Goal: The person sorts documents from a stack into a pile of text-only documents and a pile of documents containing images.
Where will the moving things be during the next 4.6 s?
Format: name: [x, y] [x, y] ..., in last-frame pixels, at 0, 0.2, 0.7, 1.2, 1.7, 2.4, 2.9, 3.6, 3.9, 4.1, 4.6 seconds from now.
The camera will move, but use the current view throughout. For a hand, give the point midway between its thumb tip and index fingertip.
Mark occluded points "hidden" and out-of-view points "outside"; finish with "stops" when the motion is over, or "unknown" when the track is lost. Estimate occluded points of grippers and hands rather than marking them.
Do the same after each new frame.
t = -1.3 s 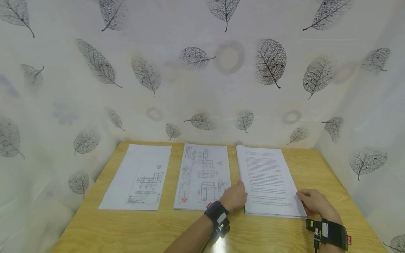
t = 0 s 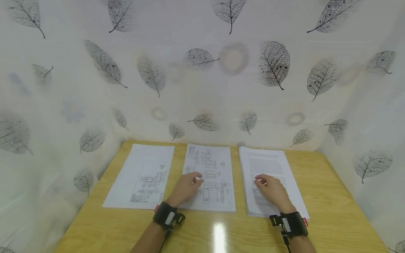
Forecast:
technical drawing sheet: [142, 175] [142, 175] [142, 175] [142, 175] [142, 175] [143, 175] [146, 173] [142, 165] [144, 160] [147, 157] [165, 153]
left hand: [203, 179] [194, 178] [180, 172] [140, 174] [119, 182] [119, 182] [128, 183] [113, 170] [112, 164] [116, 162] [136, 158]
right hand: [255, 181] [243, 179] [205, 180] [169, 191] [159, 201] [160, 204] [161, 204] [159, 193] [162, 183] [165, 179] [184, 173]

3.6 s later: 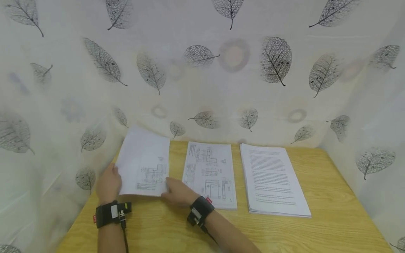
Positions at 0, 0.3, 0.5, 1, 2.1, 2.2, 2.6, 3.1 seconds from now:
technical drawing sheet: [143, 164] [145, 158] [148, 155] [166, 152] [206, 164] [208, 165] [208, 172] [208, 174]
left hand: [114, 169] [113, 162] [117, 161] [137, 157] [183, 172] [185, 172] [187, 174] [186, 177]
right hand: [161, 191] [163, 181] [166, 177] [185, 171] [231, 181] [233, 182] stops

